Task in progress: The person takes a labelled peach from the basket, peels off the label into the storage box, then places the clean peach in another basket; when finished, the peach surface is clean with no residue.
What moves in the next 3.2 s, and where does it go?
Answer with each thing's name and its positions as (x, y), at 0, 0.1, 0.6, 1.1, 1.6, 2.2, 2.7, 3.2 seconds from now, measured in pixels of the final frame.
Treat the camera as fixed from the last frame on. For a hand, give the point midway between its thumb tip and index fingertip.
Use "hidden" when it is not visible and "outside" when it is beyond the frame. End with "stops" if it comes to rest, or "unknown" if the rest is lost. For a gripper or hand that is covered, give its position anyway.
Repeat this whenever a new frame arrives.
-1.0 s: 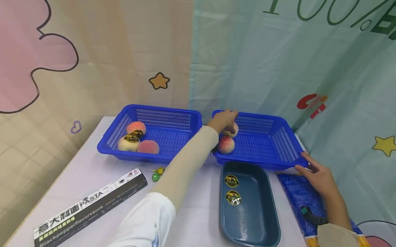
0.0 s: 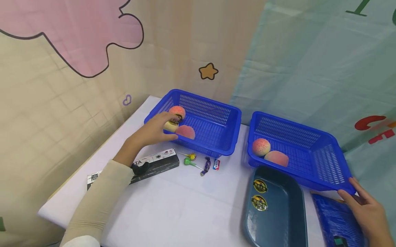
pink and yellow peach: (185, 132) (185, 132) (185, 132) (185, 132) (185, 132) (185, 133) (184, 132) (197, 122)
left hand: (176, 129) (166, 128) (151, 125) stops
right hand: (348, 183) (349, 183) (321, 148) (199, 120) (181, 130) (183, 134) (182, 134) (195, 121)

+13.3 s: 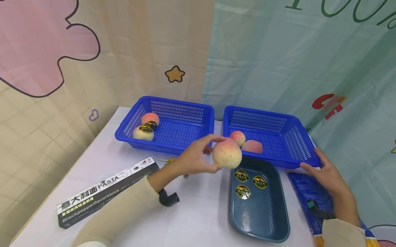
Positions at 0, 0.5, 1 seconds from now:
pink and yellow peach: (227, 154) (251, 119) hidden
left hand: (224, 154) (253, 117) unknown

